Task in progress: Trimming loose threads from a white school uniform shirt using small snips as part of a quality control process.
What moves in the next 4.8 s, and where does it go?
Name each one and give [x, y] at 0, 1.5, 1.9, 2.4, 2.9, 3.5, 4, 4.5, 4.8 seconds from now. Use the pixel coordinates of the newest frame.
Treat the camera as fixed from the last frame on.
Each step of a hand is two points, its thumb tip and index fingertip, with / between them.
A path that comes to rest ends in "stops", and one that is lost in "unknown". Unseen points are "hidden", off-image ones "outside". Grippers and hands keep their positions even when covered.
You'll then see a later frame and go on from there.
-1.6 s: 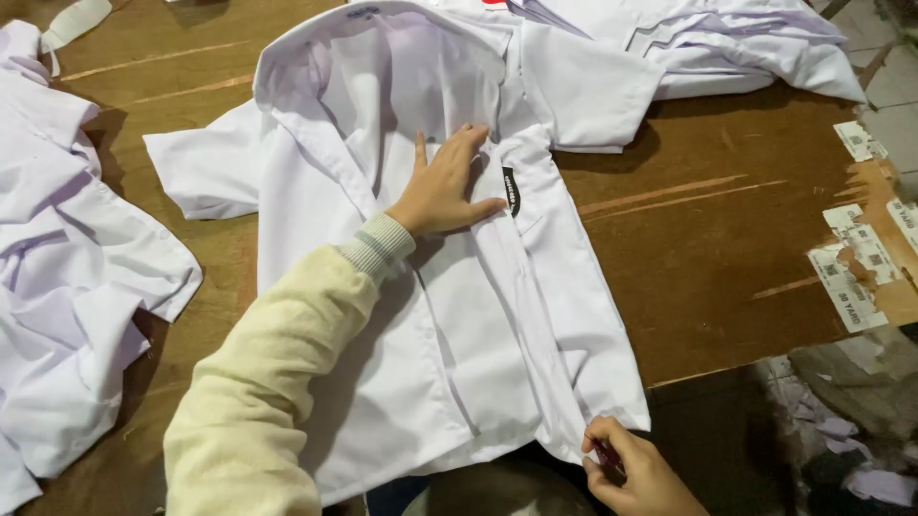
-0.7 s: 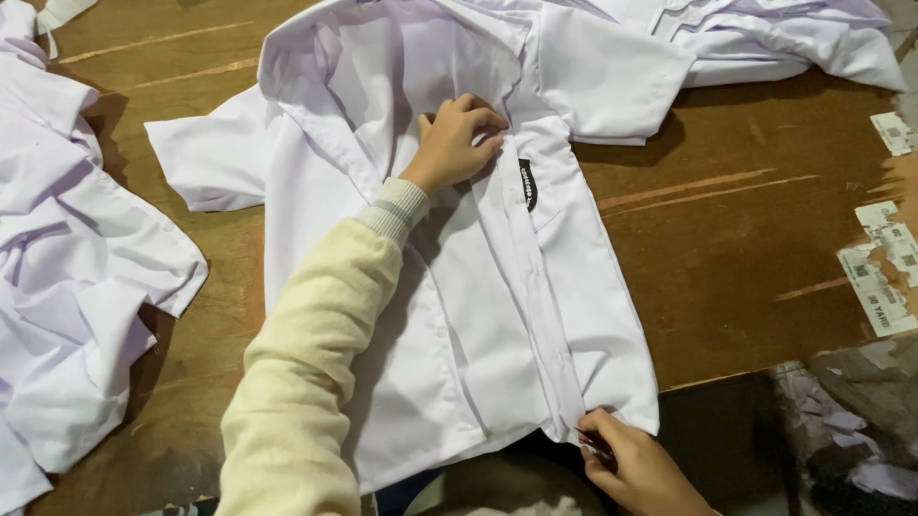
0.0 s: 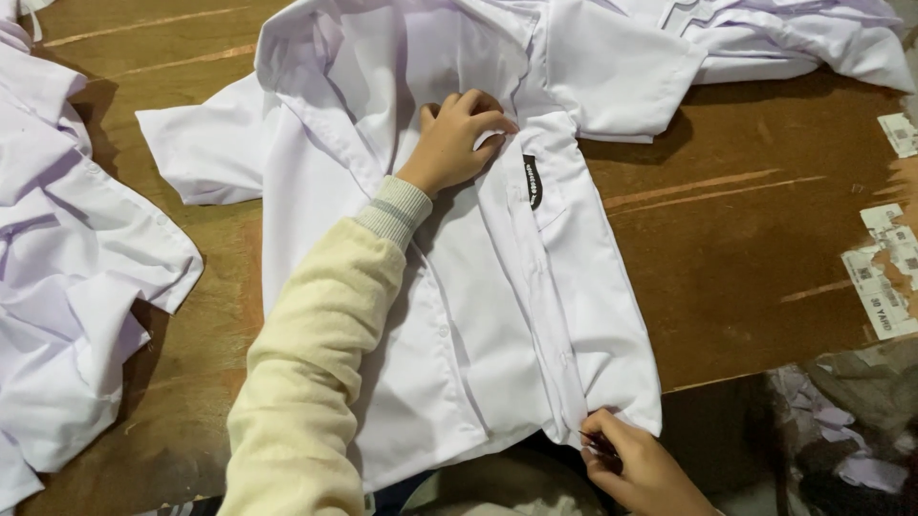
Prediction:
white uniform shirt with pocket badge: [453, 236] [440, 230] [445, 233] [442, 234] [438, 248] [437, 251] [437, 253] stops
black and purple thread snips: [601, 449] [612, 442] [614, 441] [612, 444] [620, 445] [627, 445] [612, 442] [524, 486] [544, 485]
left hand: [504, 137]/[513, 137] [544, 278]/[543, 207] [534, 289]/[527, 278] [545, 350]/[537, 269] [533, 442]/[510, 407] [560, 447]/[546, 465] [541, 480]/[529, 500] [493, 431]/[503, 396] [477, 413]/[477, 362]
right hand: [588, 454]/[588, 451] [591, 446]/[595, 439] [590, 440]/[598, 436] [589, 444]/[595, 435] [595, 443]/[603, 441] [598, 443]/[607, 441] [581, 437]/[597, 430] [496, 496]/[521, 473] [513, 488]/[537, 475]

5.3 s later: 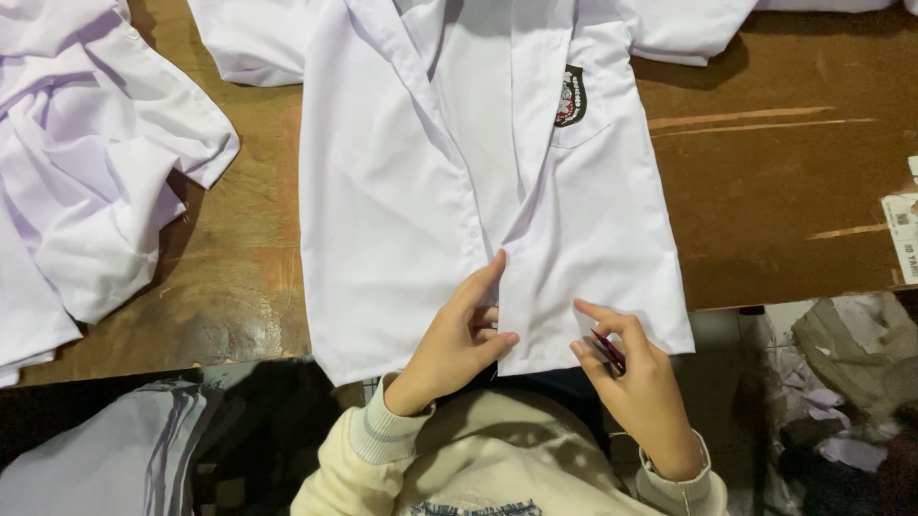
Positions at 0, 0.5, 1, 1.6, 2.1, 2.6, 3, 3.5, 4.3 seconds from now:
black and purple thread snips: [607, 351] [609, 365] [630, 346] [611, 344] [622, 331] [621, 310] [621, 314] [624, 312] [613, 307]
left hand: [511, 337]/[504, 251] [541, 305]/[520, 215] [531, 296]/[545, 266] [559, 322]/[562, 309] [561, 323]/[548, 307] [557, 295]/[565, 290] [566, 302]/[567, 280] [571, 310]/[575, 290] [579, 309]/[585, 293]
right hand: [578, 345]/[599, 342] [557, 354]/[598, 353] [587, 318]/[616, 333] [567, 323]/[594, 327] [591, 354]/[599, 294] [590, 309]/[592, 272] [596, 315]/[591, 285] [598, 323]/[598, 294] [594, 316]/[598, 296]

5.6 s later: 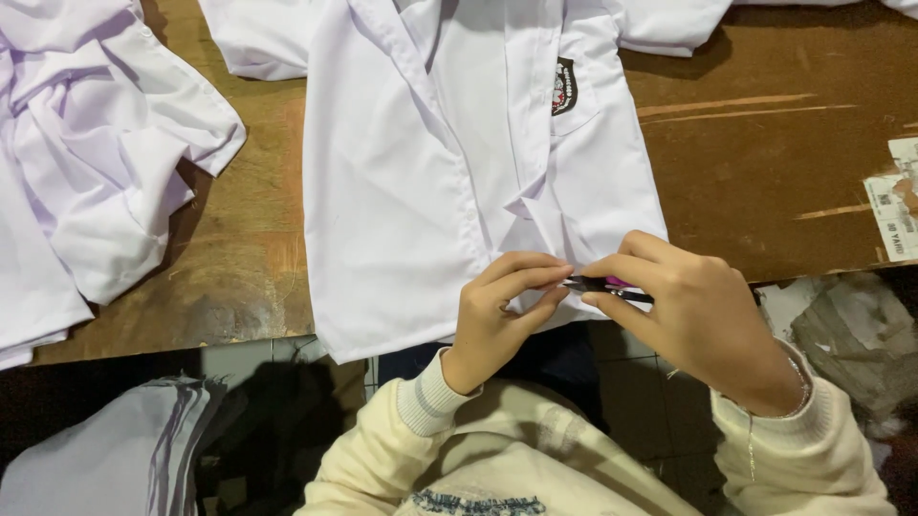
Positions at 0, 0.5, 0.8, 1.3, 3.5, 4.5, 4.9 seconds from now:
white uniform shirt with pocket badge: [470, 148] [472, 144] [474, 143] [474, 143] [493, 140] [519, 121] [518, 133]
black and purple thread snips: [605, 287] [663, 278] [682, 274] [692, 250] [689, 288] [743, 272] [546, 286]
left hand: [563, 288]/[568, 269] [556, 354]/[556, 329] [390, 357]/[395, 358] [232, 382]/[239, 369] unknown
right hand: [583, 296]/[585, 279] [635, 291]/[634, 261] [650, 284]/[649, 253] [659, 254]/[661, 224] [662, 282]/[676, 290] [704, 257]/[710, 257] [517, 297]/[542, 266]

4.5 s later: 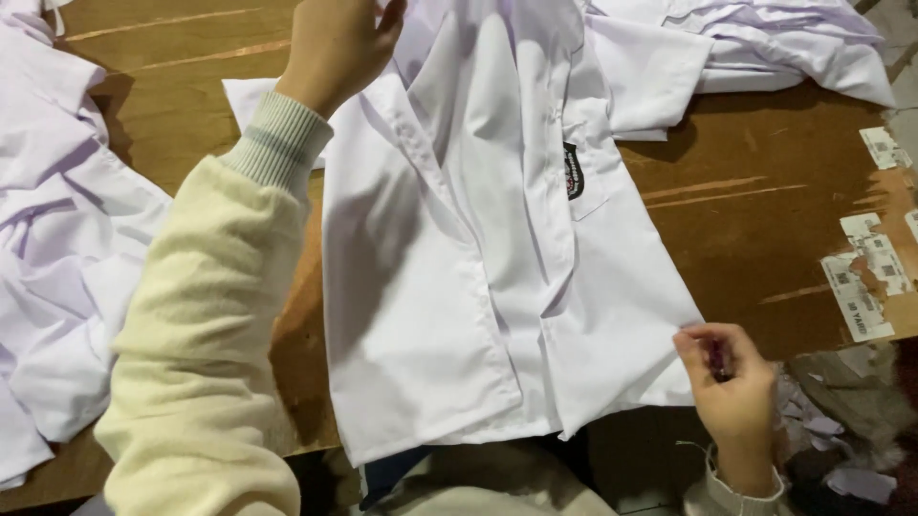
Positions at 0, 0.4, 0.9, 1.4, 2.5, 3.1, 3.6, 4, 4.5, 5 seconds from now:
white uniform shirt with pocket badge: [488, 215] [488, 222] [463, 227] [476, 223] [476, 225] [479, 228] [479, 228] [476, 232] [471, 241] [473, 253]
black and purple thread snips: [717, 358] [524, 378] [562, 394] [541, 405] [530, 426] [528, 450] [530, 446] [545, 441] [526, 141] [499, 127]
right hand: [678, 342]/[685, 341] [496, 392]/[520, 355] [537, 393]/[557, 408] [520, 412]/[539, 406] [526, 437]/[514, 381] [529, 459]/[512, 398] [522, 455]/[515, 393] [549, 444]/[512, 389] [504, 145]/[501, 144] [477, 124]/[475, 123]

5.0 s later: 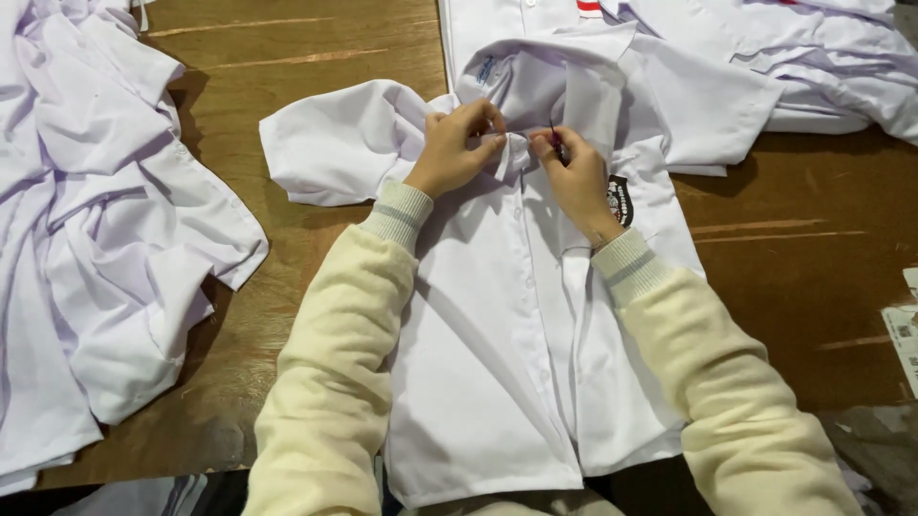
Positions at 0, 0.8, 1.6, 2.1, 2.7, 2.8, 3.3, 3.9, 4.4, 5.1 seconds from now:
black and purple thread snips: [556, 143] [569, 138] [568, 138] [564, 147] [539, 155] stops
left hand: [507, 145]/[501, 130] [506, 142]/[515, 132] [516, 159]/[528, 156] [507, 150]/[525, 139] [506, 151]/[527, 131] [506, 151]/[528, 131] [505, 147]/[528, 127] [504, 148]/[530, 128] [504, 151]/[528, 126] [508, 128]/[518, 96]
right hand: [535, 139]/[532, 138] [539, 135]/[540, 134] [543, 131]/[544, 131] [570, 115]/[559, 114] [530, 157]/[526, 148] [526, 155]/[523, 148] [520, 155]/[518, 151] [519, 156]/[520, 152] [523, 154]/[520, 150] [535, 140]/[533, 146]

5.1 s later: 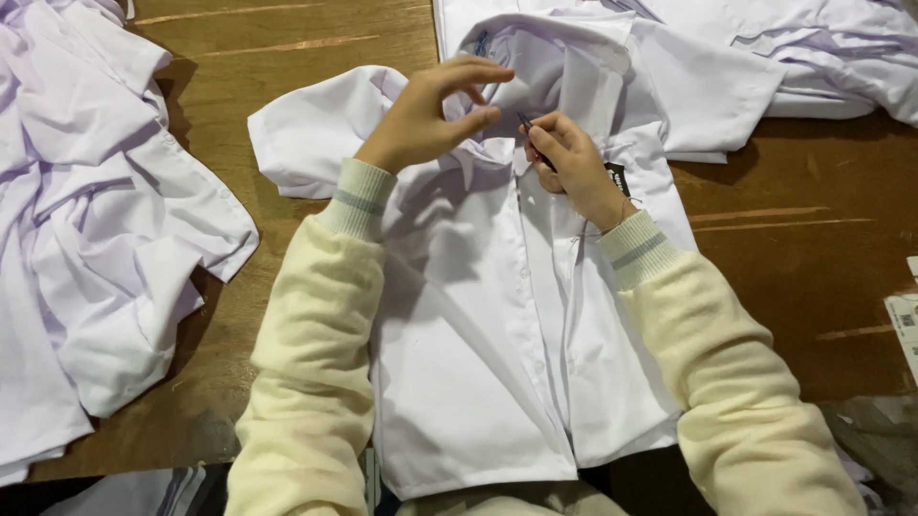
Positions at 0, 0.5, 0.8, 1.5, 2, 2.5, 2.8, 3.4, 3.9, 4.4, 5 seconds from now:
black and purple thread snips: [536, 142] [538, 155] [537, 155] [549, 146] [545, 132] [549, 132] [557, 126] [548, 133] [549, 134] [559, 112] [553, 141]
left hand: [503, 117]/[513, 83] [267, 511]/[241, 512] outside [467, 197]/[478, 160] [493, 97]/[489, 96] [491, 94]/[494, 103] [496, 109]/[495, 98] [500, 150]/[504, 113] [505, 141]/[504, 139] [499, 135]/[505, 133] [507, 138]/[508, 129]
right hand: [532, 129]/[530, 136] [530, 138]/[527, 143] [528, 137]/[526, 139] [547, 124]/[533, 129] [516, 144]/[522, 121] [520, 143]/[526, 126] [532, 134]/[534, 123] [520, 154]/[531, 127] [520, 152]/[530, 127] [546, 118]/[548, 103] [537, 152]/[546, 133]

